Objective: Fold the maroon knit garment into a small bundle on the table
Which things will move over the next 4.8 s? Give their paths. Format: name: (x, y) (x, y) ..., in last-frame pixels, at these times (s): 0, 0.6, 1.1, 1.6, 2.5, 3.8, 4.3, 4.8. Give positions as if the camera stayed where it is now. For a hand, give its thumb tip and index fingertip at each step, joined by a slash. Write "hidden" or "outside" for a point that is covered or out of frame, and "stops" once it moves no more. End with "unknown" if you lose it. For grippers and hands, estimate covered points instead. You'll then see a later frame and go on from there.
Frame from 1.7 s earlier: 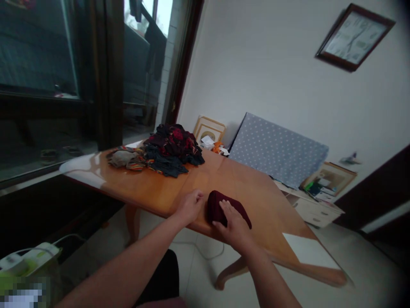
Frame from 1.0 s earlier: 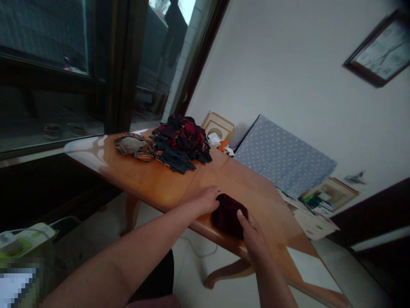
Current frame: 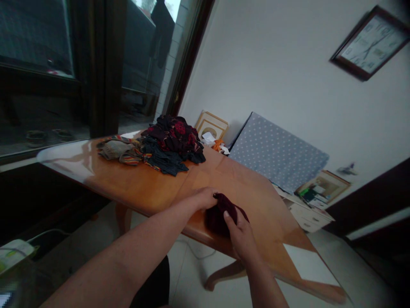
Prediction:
maroon knit garment: (225, 216) (230, 218) (231, 218) (234, 218) (238, 217) (243, 224) (237, 217) (236, 217)
left hand: (218, 205)/(222, 201) (223, 197)/(219, 199) (221, 186)/(221, 192) (233, 213)/(227, 199) (238, 229)/(232, 201) (242, 221)/(241, 206) (240, 243)/(245, 223) (239, 243)/(244, 224)
right hand: (227, 215)/(228, 203) (209, 230)/(221, 205) (256, 228)/(251, 219) (275, 250)/(269, 242) (257, 238)/(257, 233) (269, 239)/(260, 233) (253, 246)/(250, 244) (256, 249)/(257, 233)

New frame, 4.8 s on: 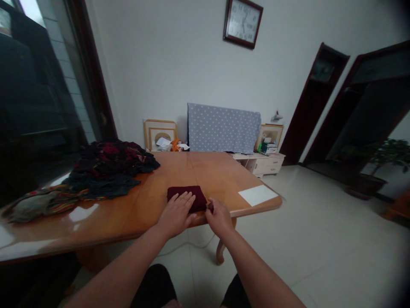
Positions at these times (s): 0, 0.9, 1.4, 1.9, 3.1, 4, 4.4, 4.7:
maroon knit garment: (187, 198) (189, 200) (188, 223) (187, 243) (192, 251) (197, 254) (198, 258) (199, 260)
left hand: (194, 215)/(196, 198) (187, 209)/(191, 194) (178, 225)/(184, 195) (175, 243)/(186, 210) (189, 246)/(197, 217) (192, 254)/(202, 228) (193, 258)/(204, 229) (195, 261)/(206, 230)
right hand: (210, 210)/(209, 199) (200, 201)/(203, 192) (206, 238)/(213, 196) (210, 244)/(208, 219) (204, 251)/(199, 225) (218, 247)/(219, 240) (223, 238)/(220, 242) (215, 243)/(213, 240)

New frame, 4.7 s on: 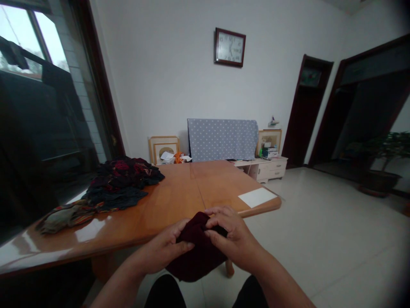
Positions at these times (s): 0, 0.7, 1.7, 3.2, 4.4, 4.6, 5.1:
maroon knit garment: (198, 246) (195, 255) (198, 252) (192, 254) (205, 248) stops
left hand: (195, 246)/(204, 224) (197, 249)/(206, 222) (194, 252)/(198, 235) (186, 237)/(190, 231) (191, 236)/(202, 230) (199, 250)/(205, 230) (198, 249)/(203, 233)
right hand: (211, 233)/(209, 229) (206, 239)/(205, 233) (206, 235)/(201, 228) (217, 242)/(215, 233) (216, 250)/(207, 227) (214, 250)/(205, 228) (211, 253)/(204, 234)

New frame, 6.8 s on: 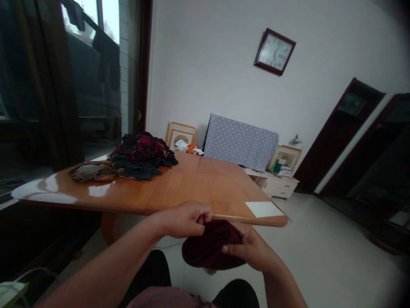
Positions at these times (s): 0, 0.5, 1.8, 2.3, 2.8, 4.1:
maroon knit garment: (214, 245) (218, 239) (229, 225) (224, 229) (224, 230) (225, 235)
left hand: (202, 233)/(208, 230) (209, 221)/(210, 218) (217, 220)/(217, 221) (213, 224)/(212, 211) (216, 235)/(211, 211) (216, 231)/(214, 214)
right hand: (225, 253)/(215, 228) (227, 242)/(220, 222) (228, 224)/(226, 211) (230, 233)/(225, 213) (229, 237)/(224, 216) (231, 238)/(224, 219)

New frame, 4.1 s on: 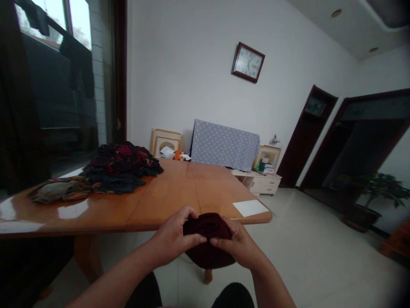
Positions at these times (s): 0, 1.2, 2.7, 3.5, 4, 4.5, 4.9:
maroon knit garment: (209, 240) (200, 245) (203, 205) (201, 197) (201, 198) (203, 200) (203, 202)
left hand: (200, 238)/(198, 220) (201, 228)/(202, 223) (196, 199)/(200, 193) (183, 204)/(195, 198) (185, 199)/(193, 193) (201, 191)/(200, 187) (201, 195)/(199, 189)
right hand: (214, 243)/(208, 225) (209, 255)/(205, 234) (219, 210)/(214, 202) (217, 210)/(210, 198) (217, 211)/(213, 200) (221, 186)/(218, 187) (216, 184)/(212, 188)

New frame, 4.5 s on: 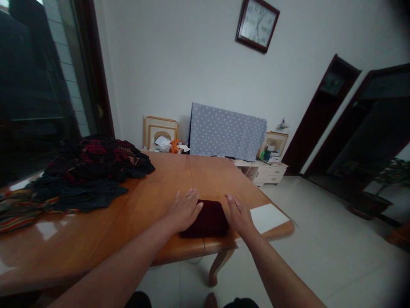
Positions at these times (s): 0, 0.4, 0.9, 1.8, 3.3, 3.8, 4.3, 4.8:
left hand: (202, 206)/(200, 196) (201, 211)/(198, 198) (203, 214)/(197, 199) (204, 212)/(194, 197) (212, 219)/(205, 203) stops
right hand: (230, 199)/(224, 197) (222, 194)/(217, 197) (209, 209)/(210, 201) (222, 207)/(220, 203) (240, 219)/(229, 217) (235, 220)/(230, 214) (222, 231)/(219, 217) (223, 240)/(219, 222)

